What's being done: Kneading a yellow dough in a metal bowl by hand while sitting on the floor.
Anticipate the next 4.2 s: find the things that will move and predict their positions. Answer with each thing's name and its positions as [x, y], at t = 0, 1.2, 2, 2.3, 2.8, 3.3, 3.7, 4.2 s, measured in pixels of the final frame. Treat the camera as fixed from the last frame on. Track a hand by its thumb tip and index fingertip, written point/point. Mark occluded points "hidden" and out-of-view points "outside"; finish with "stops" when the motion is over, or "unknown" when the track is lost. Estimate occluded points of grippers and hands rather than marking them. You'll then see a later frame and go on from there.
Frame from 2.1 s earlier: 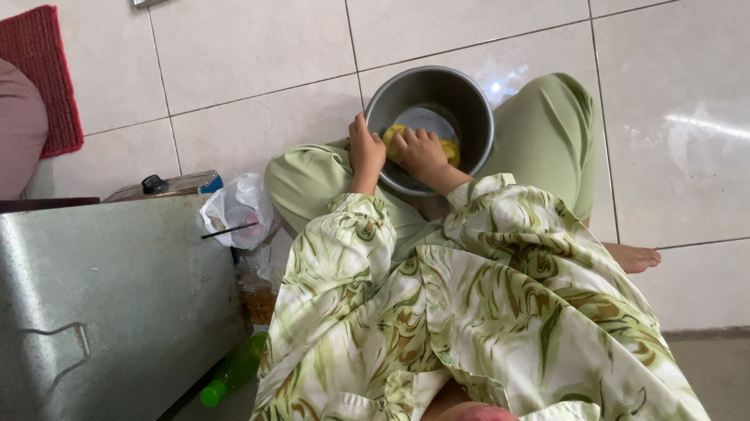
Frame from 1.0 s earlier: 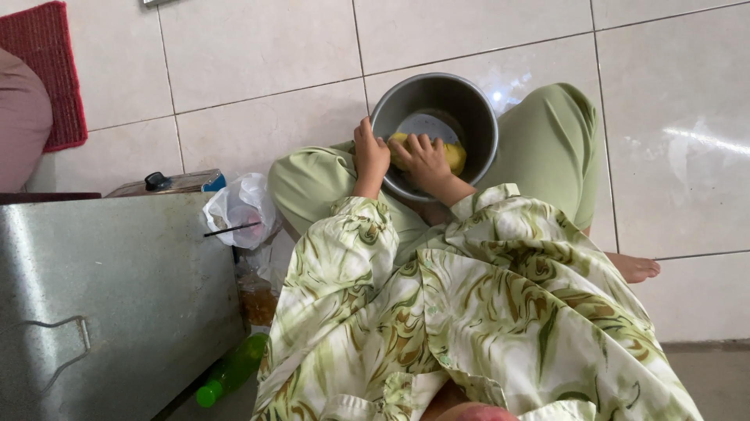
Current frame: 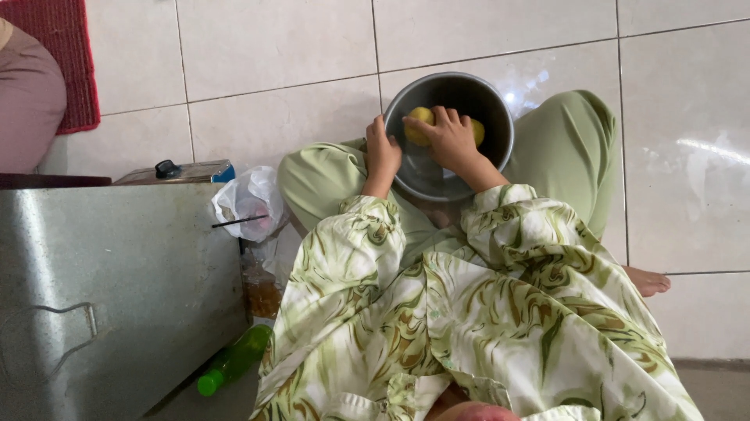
yellow dough: [442, 127] [434, 139] [435, 138] [436, 142] [426, 135] [426, 132] [427, 136] [435, 145]
right hand: [429, 145]/[411, 120] [434, 156]/[430, 120] [425, 160]/[425, 107] [424, 158]/[424, 119] [425, 165]/[418, 134] [413, 151]/[429, 104] [422, 153]/[419, 113] [425, 165]/[408, 145]

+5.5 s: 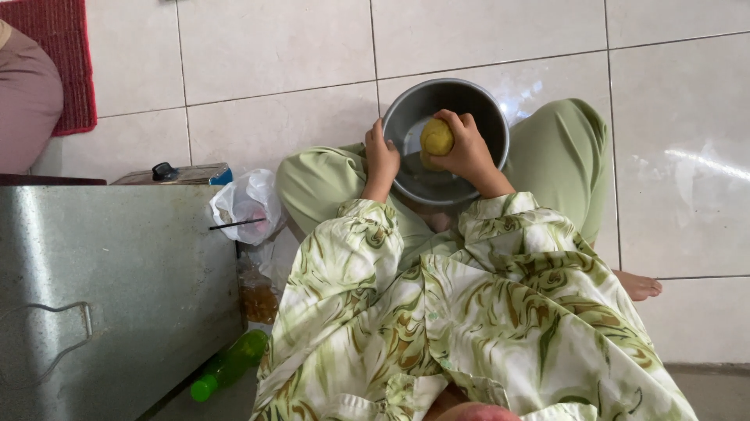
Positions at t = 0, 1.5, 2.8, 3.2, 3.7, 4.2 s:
yellow dough: [437, 140] [450, 127] [431, 151] [438, 154] [429, 152] [433, 149]
right hand: [431, 158]/[437, 112] [442, 121]/[454, 108] [456, 164]/[457, 129] [447, 171]/[448, 137] [418, 159]/[427, 145] [438, 123]/[447, 123]

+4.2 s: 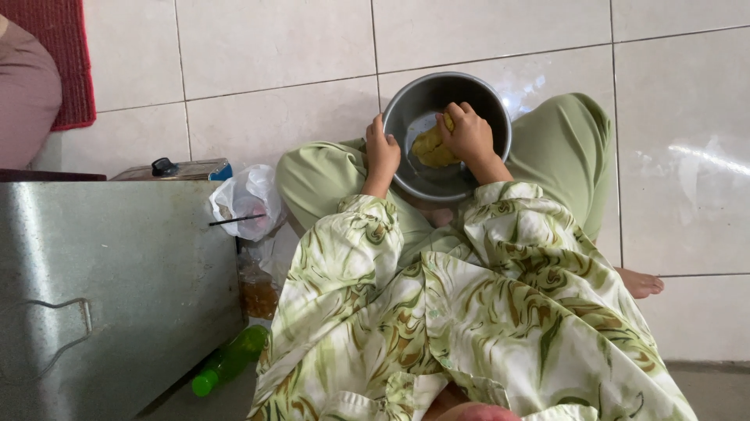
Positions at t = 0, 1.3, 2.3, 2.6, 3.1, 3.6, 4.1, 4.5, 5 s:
left hand: [389, 135]/[383, 114] [391, 136]/[385, 114] [392, 132]/[382, 103] [445, 160]/[440, 111] [424, 143]/[436, 115] [438, 164]/[435, 128] [419, 158]/[422, 127] [425, 154]/[422, 127] [420, 149]/[424, 117]
right hand: [440, 118]/[449, 117] [415, 170]/[415, 138] [431, 160]/[451, 128] [449, 152]/[447, 125] [453, 157]/[452, 114] [455, 167]/[453, 125] [452, 154]/[436, 124] [447, 150]/[445, 123] [447, 151]/[451, 120]

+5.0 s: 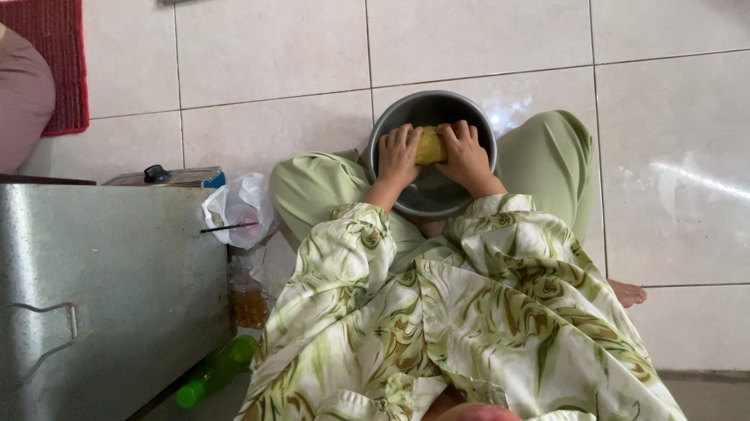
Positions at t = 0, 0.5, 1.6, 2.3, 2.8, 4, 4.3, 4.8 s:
yellow dough: [430, 145] [427, 163] [430, 153] [427, 157] [431, 142] [424, 161] stops
left hand: [414, 162]/[419, 132] [413, 172]/[421, 140] [416, 164]/[420, 137] [412, 179]/[408, 145] [416, 164]/[413, 129] [422, 150]/[422, 147] [421, 177]/[420, 147] [391, 139]/[402, 119]
right hand: [440, 165]/[444, 136] [435, 183]/[429, 138] [441, 168]/[442, 139] [433, 174]/[442, 141] [440, 162]/[450, 130] [447, 163]/[441, 147] [440, 171]/[441, 150] [418, 156]/[413, 144]

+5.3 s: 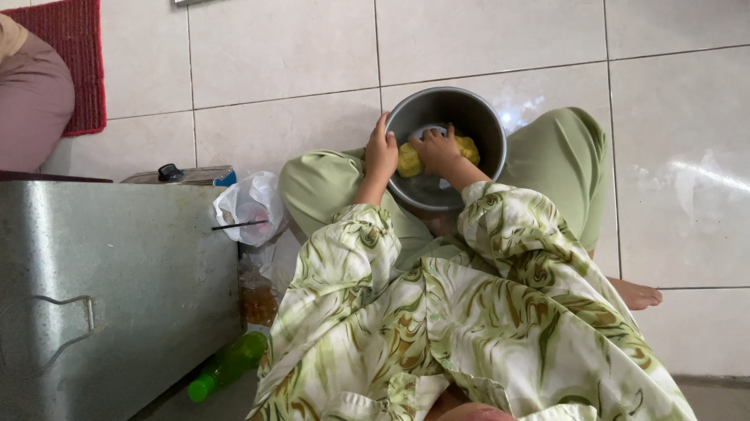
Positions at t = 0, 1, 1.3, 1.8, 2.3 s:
yellow dough: [438, 156] [443, 149] [440, 140] [449, 146] [428, 157]
right hand: [428, 164]/[418, 143] [430, 171]/[438, 132] [433, 152]/[438, 125] [443, 145]/[456, 120] [443, 164]/[449, 139]

